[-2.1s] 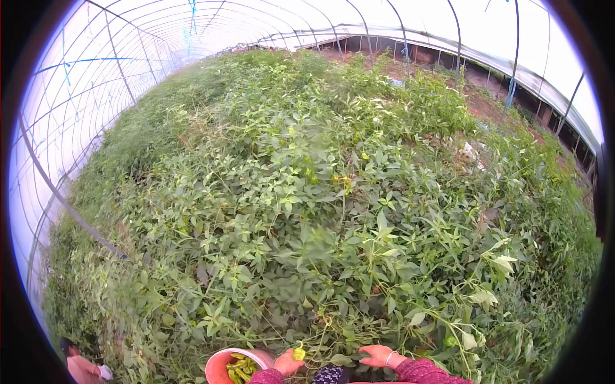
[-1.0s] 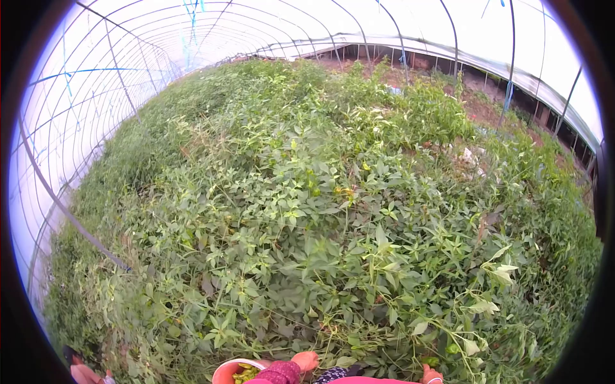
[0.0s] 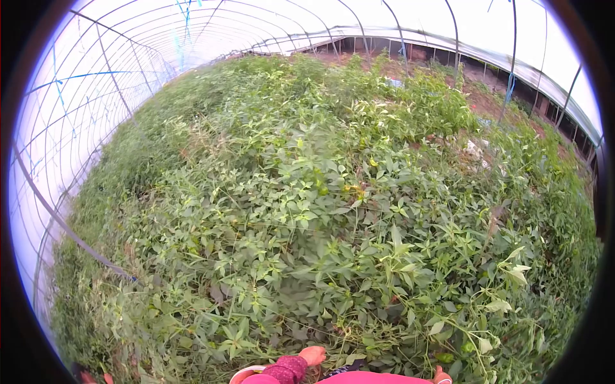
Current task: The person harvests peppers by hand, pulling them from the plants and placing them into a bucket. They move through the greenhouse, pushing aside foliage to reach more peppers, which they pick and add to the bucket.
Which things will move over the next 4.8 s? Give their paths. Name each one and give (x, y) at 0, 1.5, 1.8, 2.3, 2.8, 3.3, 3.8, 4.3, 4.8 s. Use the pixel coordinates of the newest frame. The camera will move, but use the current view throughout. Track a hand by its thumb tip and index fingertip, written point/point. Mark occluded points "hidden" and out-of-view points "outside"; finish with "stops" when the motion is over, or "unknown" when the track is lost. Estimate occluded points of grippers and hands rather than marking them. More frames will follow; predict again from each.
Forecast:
left hand: (325, 357)/(323, 355) (318, 359)/(317, 356) (325, 354)/(325, 351) (317, 358)/(317, 355) (313, 349)/(312, 349) (324, 348)/(322, 346) (312, 352)/(311, 350) (313, 346)/(312, 344) (355, 333)/(353, 330)
right hand: (427, 379)/(439, 366) (430, 383)/(438, 377) (462, 359)/(463, 358) (462, 351)/(464, 347) (448, 365)/(451, 364) (442, 363)/(445, 363) (452, 361)/(454, 362) outside (423, 378)/(426, 380)

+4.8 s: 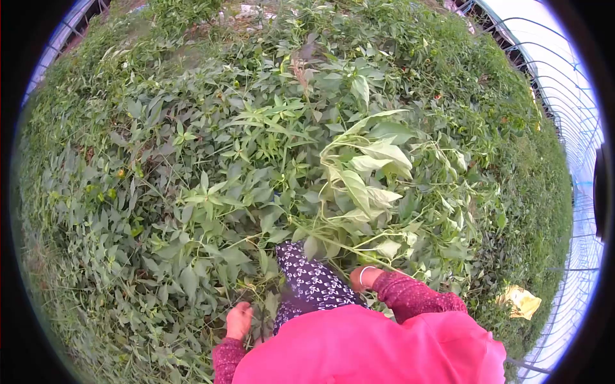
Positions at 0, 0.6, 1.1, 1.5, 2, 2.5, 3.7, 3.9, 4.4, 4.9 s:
left hand: (250, 309)/(247, 305) (254, 290)/(251, 283) (253, 285)/(251, 281) (311, 178)/(314, 161) (288, 189)/(286, 186) (295, 177)/(296, 174) (287, 175)/(287, 171) (289, 173)/(289, 168) (288, 175)/(288, 172) (291, 177)/(290, 174)
right hand: (356, 288)/(361, 284) (341, 231)/(341, 222) (347, 262)/(351, 255) (348, 249)/(350, 244) (312, 164)/(311, 158) (332, 177)/(333, 176) (324, 176)/(328, 176) (322, 158)/(324, 159) (323, 163)/(325, 161) (328, 155)/(332, 156)

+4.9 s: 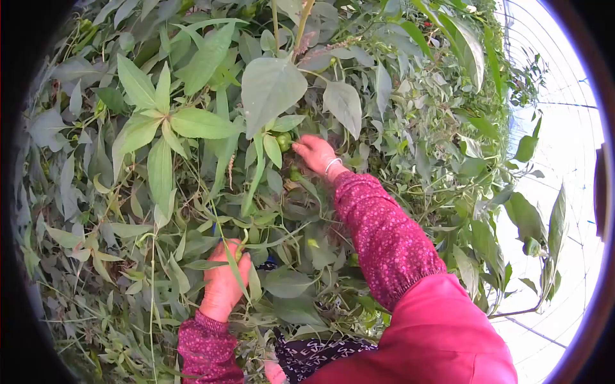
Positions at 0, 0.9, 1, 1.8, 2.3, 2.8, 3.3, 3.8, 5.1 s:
bunch of long green peppers: hidden hidden hidden (236, 222) (236, 214) (235, 209) (225, 224) (301, 263) (257, 279)
slender green pepper: hidden hidden hidden hidden hidden (312, 121) (323, 153) hidden hidden
left hand: (247, 260)/(241, 250) (256, 225)/(254, 204) (250, 223)/(246, 206) (220, 213)/(220, 212) (221, 210)/(221, 207) (218, 209)/(219, 205) (182, 227)/(185, 213) (269, 245)/(268, 237) (215, 262)/(215, 218)
right hand: (295, 147)/(300, 144) (280, 222)/(277, 215) (269, 211)/(270, 204) (319, 129)/(318, 123) (304, 112)/(307, 110) (313, 102)/(310, 107) (308, 129)/(306, 134) (316, 151)/(306, 146) (321, 53)/(322, 57)

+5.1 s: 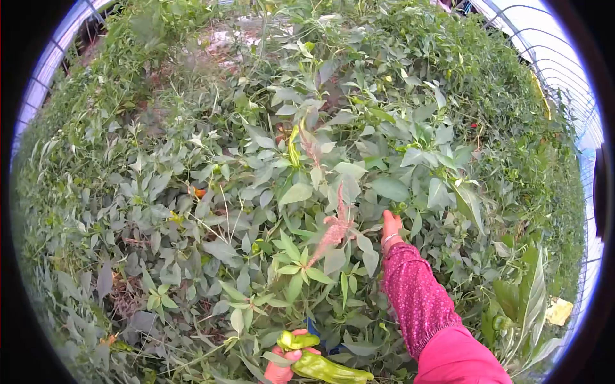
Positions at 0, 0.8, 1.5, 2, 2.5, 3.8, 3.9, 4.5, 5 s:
bunch of long green peppers: (320, 365) outside hidden hidden hidden hidden hidden hidden hidden
slender green pepper: hidden (394, 328) outside hidden hidden hidden hidden hidden hidden
left hand: (299, 352)/(304, 332) outside unknown
right hand: (385, 209)/(387, 209) (387, 338)/(390, 329) outside unknown

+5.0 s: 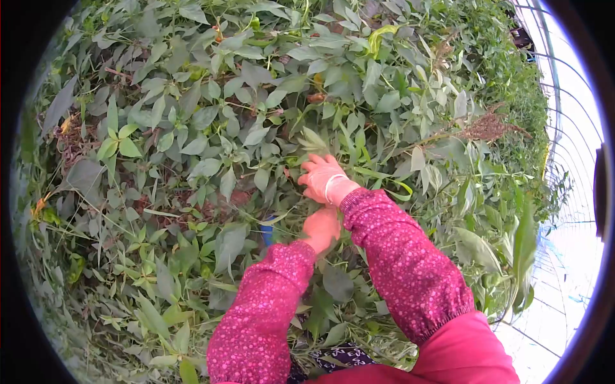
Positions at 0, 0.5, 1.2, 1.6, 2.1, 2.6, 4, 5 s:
left hand: (335, 224)/(330, 213) (276, 177)/(286, 153) (249, 208)/(256, 191) (185, 132)/(189, 111) (180, 174)/(183, 172) (214, 107)/(215, 99) (342, 151)/(360, 121) (356, 114)/(350, 104)
right hand: (312, 193)/(304, 184) (359, 186)/(354, 182) (348, 189)/(344, 186) (285, 236)/(279, 229) (211, 306)/(204, 297) (211, 302)/(205, 291) unknown

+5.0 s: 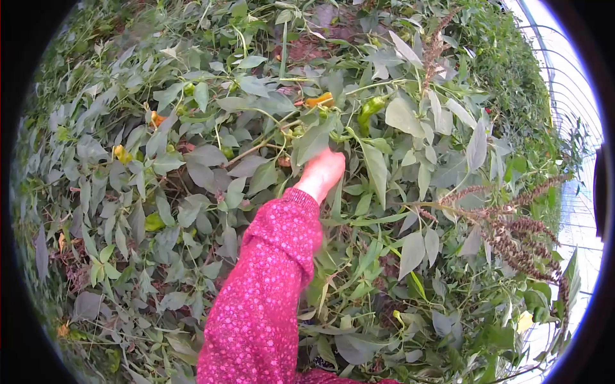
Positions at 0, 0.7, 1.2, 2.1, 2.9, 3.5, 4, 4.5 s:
short green pepper: hidden hidden hidden (202, 382) outside (215, 379) hidden hidden
large wrinkled green pepper with long stem: (111, 359) (111, 359) (111, 359) (111, 359) (122, 365) outside outside (237, 372)
left hand: (337, 160)/(328, 146) (349, 177)/(345, 177) (402, 328)/(397, 310) (160, 369)/(160, 358) (110, 376)/(111, 372) outside outside/(149, 377) outside/(235, 373)

